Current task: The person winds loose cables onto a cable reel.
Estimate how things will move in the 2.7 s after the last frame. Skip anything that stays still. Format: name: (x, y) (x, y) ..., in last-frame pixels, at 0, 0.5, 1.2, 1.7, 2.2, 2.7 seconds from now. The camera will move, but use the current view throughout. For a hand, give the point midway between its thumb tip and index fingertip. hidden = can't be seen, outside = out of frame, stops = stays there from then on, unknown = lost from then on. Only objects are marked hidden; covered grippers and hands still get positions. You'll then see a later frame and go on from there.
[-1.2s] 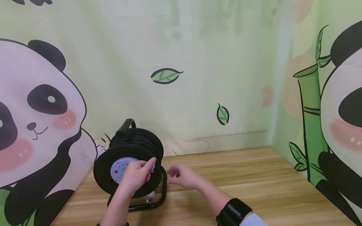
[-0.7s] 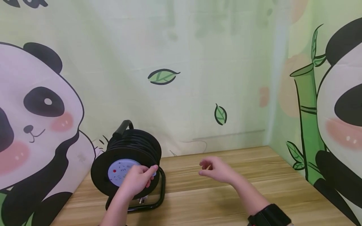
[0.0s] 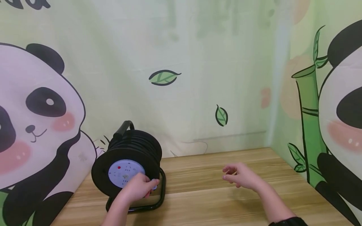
left hand: (155, 181) (147, 190) (130, 196) (119, 194) (108, 189) unknown

